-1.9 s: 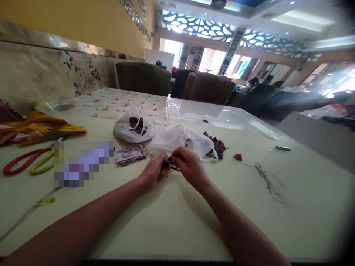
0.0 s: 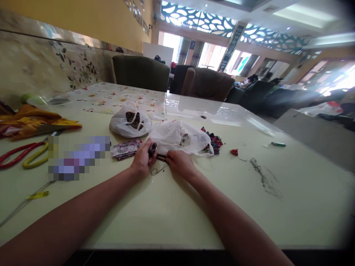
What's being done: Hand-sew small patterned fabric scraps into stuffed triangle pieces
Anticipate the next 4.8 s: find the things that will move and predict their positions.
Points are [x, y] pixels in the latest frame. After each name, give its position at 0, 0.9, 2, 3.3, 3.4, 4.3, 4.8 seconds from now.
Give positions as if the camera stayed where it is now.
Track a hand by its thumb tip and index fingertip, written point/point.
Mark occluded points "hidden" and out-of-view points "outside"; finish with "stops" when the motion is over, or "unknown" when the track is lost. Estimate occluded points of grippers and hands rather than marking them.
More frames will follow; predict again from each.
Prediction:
small dark patterned fabric pouch: [153, 149] [152, 149] [151, 149] hidden hidden [158, 155] [159, 155]
right hand: [168, 158]/[168, 160] [174, 153]/[172, 156] [185, 146]/[184, 145] [169, 155]/[168, 160] [170, 152]/[169, 156] [166, 155]/[160, 156] [167, 163]/[159, 161]

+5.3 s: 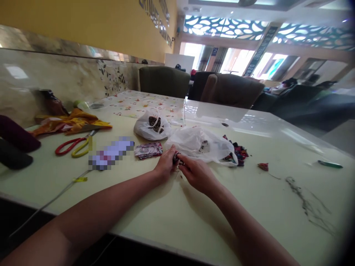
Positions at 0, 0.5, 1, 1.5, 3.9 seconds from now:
small dark patterned fabric pouch: [176, 159] [176, 158] [174, 156] [175, 157] [208, 157]
left hand: [177, 143]/[178, 156] [178, 143]/[176, 155] [177, 144]/[176, 155] [177, 145]/[177, 155] [216, 152]/[212, 157]
right hand: [181, 168]/[176, 161] [181, 163]/[177, 159] [207, 145]/[202, 142] [207, 145]/[203, 146] [215, 146]/[216, 145]

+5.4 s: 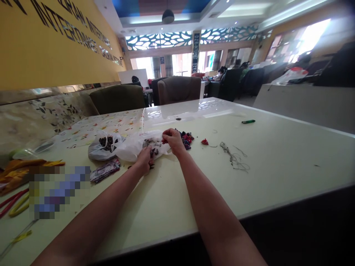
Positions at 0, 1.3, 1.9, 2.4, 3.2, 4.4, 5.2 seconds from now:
small dark patterned fabric pouch: [152, 154] [138, 165] [143, 162] [154, 153] [149, 154] [133, 161] [127, 161]
left hand: [152, 146]/[152, 149] [136, 154]/[140, 161] [143, 152]/[145, 151] [155, 149]/[155, 151] [151, 146]/[152, 146] [132, 148]/[138, 154] [124, 149]/[130, 155]
right hand: [163, 136]/[164, 134] [154, 148]/[151, 146] [156, 147]/[156, 148] [156, 146]/[156, 148] [161, 141]/[161, 143] [140, 145]/[144, 146] [129, 160]/[126, 164]

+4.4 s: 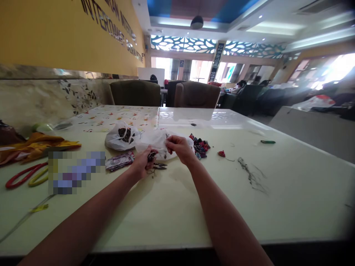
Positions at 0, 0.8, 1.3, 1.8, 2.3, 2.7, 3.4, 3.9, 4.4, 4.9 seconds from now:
small dark patterned fabric pouch: [151, 157] [146, 156] [145, 158] [143, 155] [143, 155] [145, 157] [146, 156] [145, 156] [151, 150] [152, 149]
left hand: [152, 144]/[157, 151] [144, 143]/[150, 151] [143, 144]/[145, 153] [141, 142]/[143, 151] [139, 143]/[143, 151] [142, 145]/[146, 153] [141, 144]/[145, 152] [140, 141]/[146, 152] [149, 143]/[152, 146] [152, 145]/[153, 144]
right hand: [164, 143]/[166, 145] [149, 155]/[145, 159] [154, 156]/[143, 152] [154, 157]/[143, 152] [155, 157]/[146, 152] [174, 145]/[172, 143] [149, 160]/[143, 158] [148, 163]/[143, 162] [154, 151]/[154, 151] [155, 151]/[151, 149]

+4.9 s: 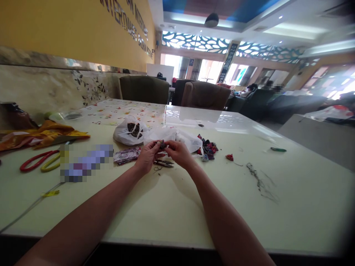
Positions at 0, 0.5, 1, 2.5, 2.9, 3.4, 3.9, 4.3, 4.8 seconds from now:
sewing needle with thread: [158, 168] [158, 168] [158, 168] [158, 168] [158, 168] [166, 143] stops

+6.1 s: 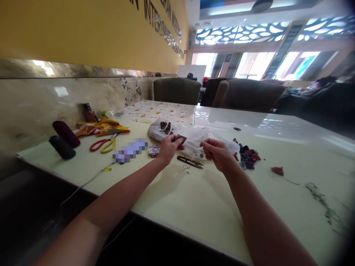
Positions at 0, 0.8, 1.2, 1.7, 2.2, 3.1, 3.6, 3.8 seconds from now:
small dark patterned fabric pouch: [180, 140] [118, 153] [102, 148] [100, 150] [99, 151] [178, 154] stops
sewing needle with thread: [200, 146] [200, 151] [200, 155] [219, 148] [188, 163] [185, 152] [182, 155] [182, 156]
left hand: [185, 138]/[181, 140] [123, 151]/[122, 151] [103, 149]/[100, 147] [102, 149]/[100, 147] [103, 151]/[101, 148] [180, 152]/[180, 154] [178, 154]/[179, 156] [178, 155]/[179, 156]
right hand: [200, 143]/[202, 147] [200, 148]/[203, 152] [199, 155]/[202, 156] [220, 140]/[225, 141] [196, 170]/[196, 169] [187, 152]/[186, 155] [184, 156]/[178, 154] [184, 156]/[178, 153]

